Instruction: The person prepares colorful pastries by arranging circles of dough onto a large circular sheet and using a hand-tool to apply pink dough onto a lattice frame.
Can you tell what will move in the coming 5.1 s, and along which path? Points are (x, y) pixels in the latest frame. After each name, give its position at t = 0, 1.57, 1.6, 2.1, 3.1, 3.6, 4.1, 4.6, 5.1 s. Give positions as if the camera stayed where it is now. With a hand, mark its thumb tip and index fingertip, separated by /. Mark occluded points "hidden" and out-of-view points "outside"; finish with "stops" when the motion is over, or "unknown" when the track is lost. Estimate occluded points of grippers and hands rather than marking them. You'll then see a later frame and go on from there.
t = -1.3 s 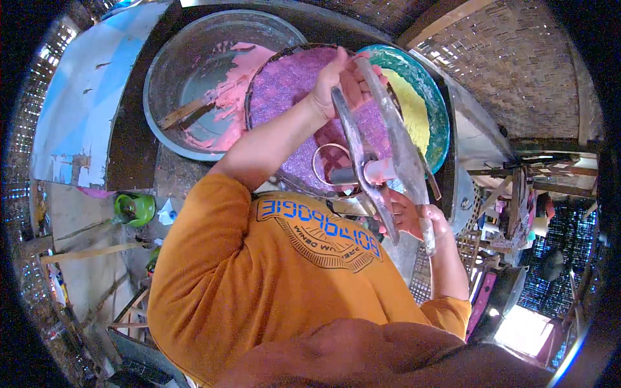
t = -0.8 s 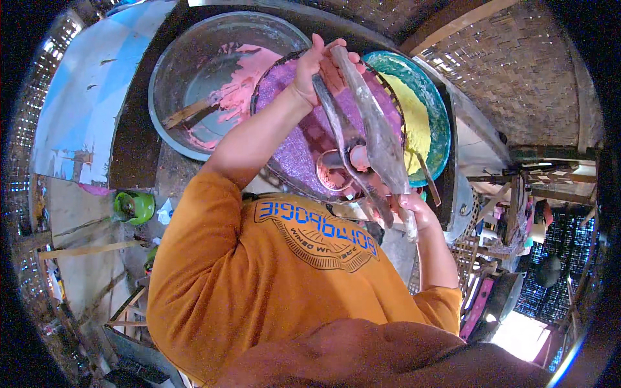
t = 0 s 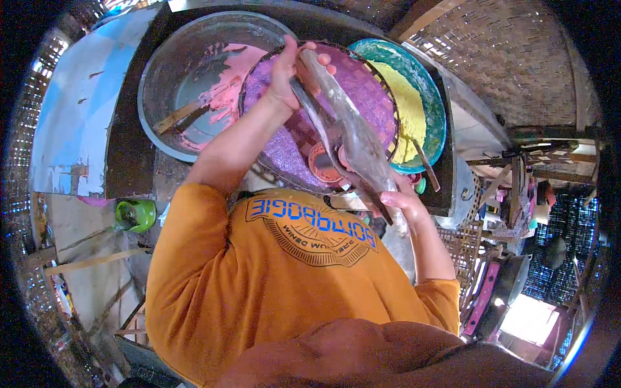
wooden press handle with metal barrel: (333, 155) (200, 148) (200, 146) (210, 151) (319, 134) (302, 119) (304, 144) (262, 68) (216, 113)
wooden press handle with white plunger: (361, 145) (161, 113) (161, 111) (169, 108) (349, 114) (322, 99) (322, 122) (289, 65) (152, 132)
white ring mold: (328, 162) (317, 140) (310, 138) (296, 137) stops
left hand: (277, 36)/(311, 43) (196, 105)/(193, 88) (196, 104)/(193, 87) (188, 95)/(189, 83) (243, 31)/(277, 36) (226, 18)/(254, 29) (233, 40)/(260, 55) (284, 93)/(287, 70) (173, 122)/(166, 107)
right hand: (386, 198)/(371, 167) (344, 139)/(349, 140) (337, 134)/(342, 135) (320, 126)/(328, 125) (383, 134)/(361, 148) (360, 124)/(354, 129) (361, 148)/(358, 161) (326, 106)/(318, 111) (318, 125)/(323, 124)

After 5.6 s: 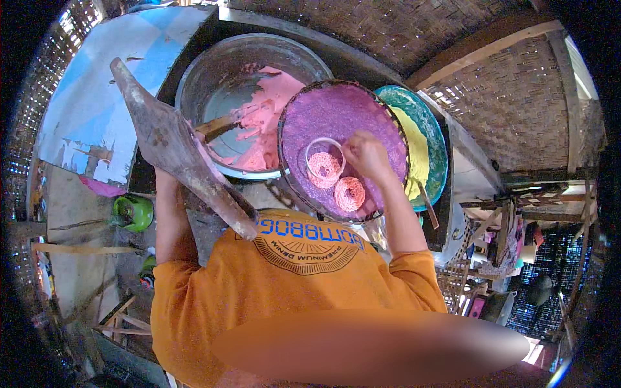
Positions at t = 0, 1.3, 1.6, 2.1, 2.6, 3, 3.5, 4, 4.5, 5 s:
wooden press handle with metal barrel: (213, 165) (297, 135) (177, 117) (79, 100) (78, 105) (82, 103) (77, 101) (47, 130) (188, 162) (218, 155)
wooden press handle with white plunger: (170, 144) (374, 138) (404, 120) (145, 48) (144, 61) (149, 63) (150, 67) (109, 111) (164, 104) (247, 177)
white ring mold: (325, 158) hidden (311, 137) stops
wooden spatula with pink dough: (217, 126) (217, 126) (217, 126) (217, 126) (266, 128) (267, 125) (259, 135) (285, 138) (269, 176) (359, 194)
left hand: (190, 136)/(188, 128) (277, 148)/(267, 135) (198, 118)/(199, 102) (79, 87)/(90, 78) (79, 93)/(91, 80) (83, 91)/(96, 79) (80, 91)/(95, 78) (50, 122)/(59, 107) (197, 161)/(194, 121) (230, 153)/(225, 121)
right hand: (344, 149)/(349, 147) (338, 151)/(360, 101) (479, 106)/(509, 102) (213, 113)/(220, 109) (271, 137)/(273, 126) (273, 132)/(275, 116) (260, 142)/(264, 135) (299, 154)/(291, 148) (310, 184)/(293, 183) (272, 183)/(248, 164)

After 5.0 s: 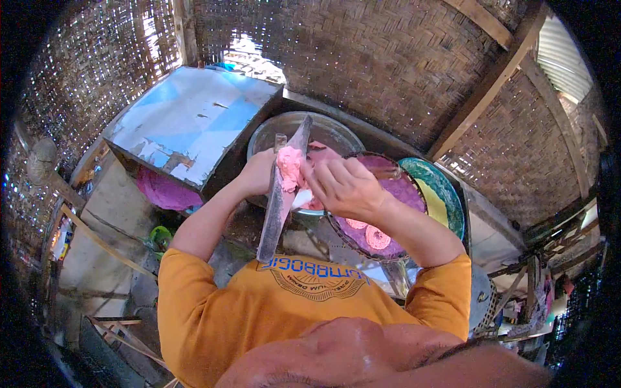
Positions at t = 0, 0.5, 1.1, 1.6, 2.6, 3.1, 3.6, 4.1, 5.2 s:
wooden press handle with metal barrel: (283, 179) (278, 169) (264, 155) (267, 151) (263, 141) (279, 147) (260, 137) (162, 127) (316, 169)
wooden press handle with white plunger: (301, 199) (294, 192) (272, 197) (281, 186) (279, 180) (295, 172) (271, 179) (228, 162) (343, 143)
wooden spatula with pink dough: (374, 175) (373, 156) (371, 147) (354, 152) (363, 116) (340, 131) (329, 132) (312, 179) hidden
left hand: (293, 177)/(291, 159) (287, 168)/(280, 156) (280, 163)/(281, 145) (276, 151)/(275, 137) (275, 138)/(276, 128) (280, 135)/(277, 125) (266, 131)/(268, 119) (185, 135)/(187, 123) (330, 193)/(332, 160)
right hand: (324, 182)/(312, 166) (384, 163)/(382, 156) (371, 161)/(373, 145) (355, 170)/(360, 154) (362, 136)/(365, 127) (340, 148)/(347, 141) (329, 153)/(335, 144) (311, 183)/(310, 174) (350, 209)/(355, 164)

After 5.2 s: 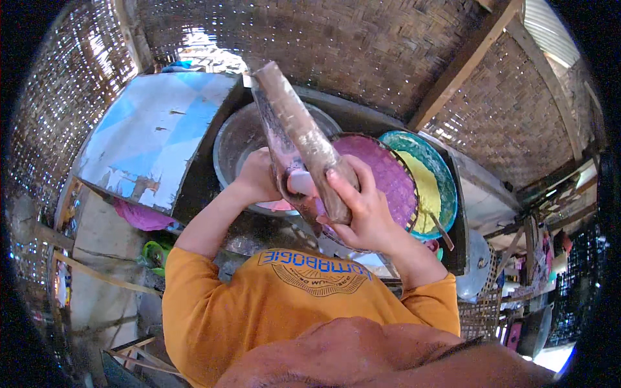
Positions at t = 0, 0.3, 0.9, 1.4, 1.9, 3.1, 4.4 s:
wooden press handle with metal barrel: (286, 173) (301, 175) (348, 190) (345, 175) (328, 159) hidden (214, 211)
wooden press handle with white plunger: (310, 145) (326, 146) (402, 152) (373, 160) (351, 148) (285, 149) (188, 183)
white ring mold: (326, 180) (326, 180) (326, 180) (326, 180) (326, 180) (326, 178) (363, 215)
round woven tray with purple sheet: (369, 189) (369, 189) (369, 189) (369, 189) (369, 189) (369, 189) (351, 195)
left hand: (305, 197)/(303, 159) (317, 194)/(312, 166) (329, 108)/(374, 52) (307, 98)/(327, 98) (287, 88)/(305, 90) (288, 144)/(290, 138) (206, 172)/(212, 168)
right hand: (329, 218)/(326, 174) (324, 212)/(334, 161) (401, 210)/(359, 207) (399, 193)/(377, 198) (368, 178)/(359, 170) (340, 169)/(342, 165) (399, 211)/(403, 214)

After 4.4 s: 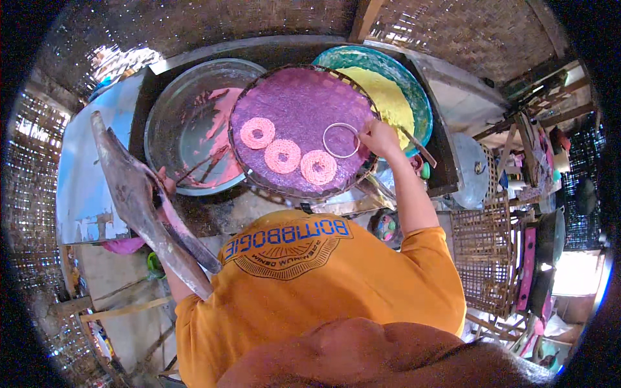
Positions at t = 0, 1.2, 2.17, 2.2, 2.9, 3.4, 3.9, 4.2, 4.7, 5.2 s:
wooden press handle with metal barrel: (167, 211) (195, 215) (331, 147) (332, 146) (327, 138) (308, 151) hidden hidden hidden hidden
wooden press handle with white plunger: (134, 199) (154, 187) (354, 127) (355, 126) (339, 122) (321, 135) (284, 107) (199, 158) (181, 169) (182, 171)
white ring mold: (341, 140) (341, 140) (341, 140) (341, 140) (341, 140) (341, 140) (341, 140) (314, 159) stops
left hand: (142, 181)/(149, 172) (171, 170)/(172, 163) (258, 58)/(292, 50) (259, 60)/(291, 52) (252, 62)/(281, 56) (227, 70)/(262, 66) (287, 119)/(280, 102) (209, 150)/(205, 137) (186, 157)/(187, 149) (183, 159)/(186, 149)
right hand: (360, 135)/(367, 137) (291, 204)/(300, 188) (385, 138)/(370, 161) (384, 139)/(370, 162) (368, 138)/(370, 151) (353, 151)/(354, 163) (331, 131)/(328, 133) (338, 155)/(343, 159) stops

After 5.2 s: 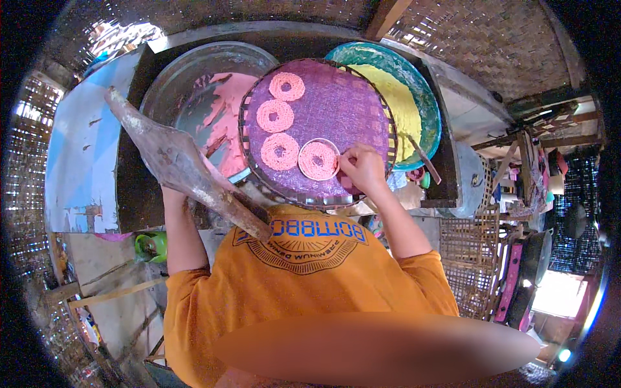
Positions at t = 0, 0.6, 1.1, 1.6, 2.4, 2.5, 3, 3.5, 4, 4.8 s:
wooden press handle with metal barrel: hidden hidden hidden hidden (273, 159) (258, 149) (119, 177) (56, 198) stops
wooden press handle with white plunger: (177, 162) (177, 160) (177, 160) (181, 167) (206, 157) (260, 162) (291, 121) (88, 135) (93, 136) (103, 143)
white ring mold: (319, 159) (320, 163) (323, 133) (314, 123) stops
wooden spatula with pink dough: (201, 156) (201, 156) (201, 156) (201, 156) (201, 156) (201, 156) (201, 156) (201, 156) (232, 116) (238, 127)
left hand: (178, 149)/(181, 138) (184, 150)/(186, 142) (187, 153)/(187, 145) (190, 163)/(179, 150) (258, 135)/(257, 119) (243, 152)/(239, 140) (124, 178)/(126, 160) (54, 196)/(56, 169) (58, 197)/(61, 171) (58, 206)/(61, 176)
right hand: (343, 159)/(346, 161) (341, 157)/(348, 158) (345, 132)/(349, 133) (335, 121)/(342, 122) (229, 162)/(188, 124) (237, 199)/(195, 171) (426, 35)/(497, 21) (179, 145)/(190, 140) (232, 125)/(232, 113) (233, 130)/(237, 127)

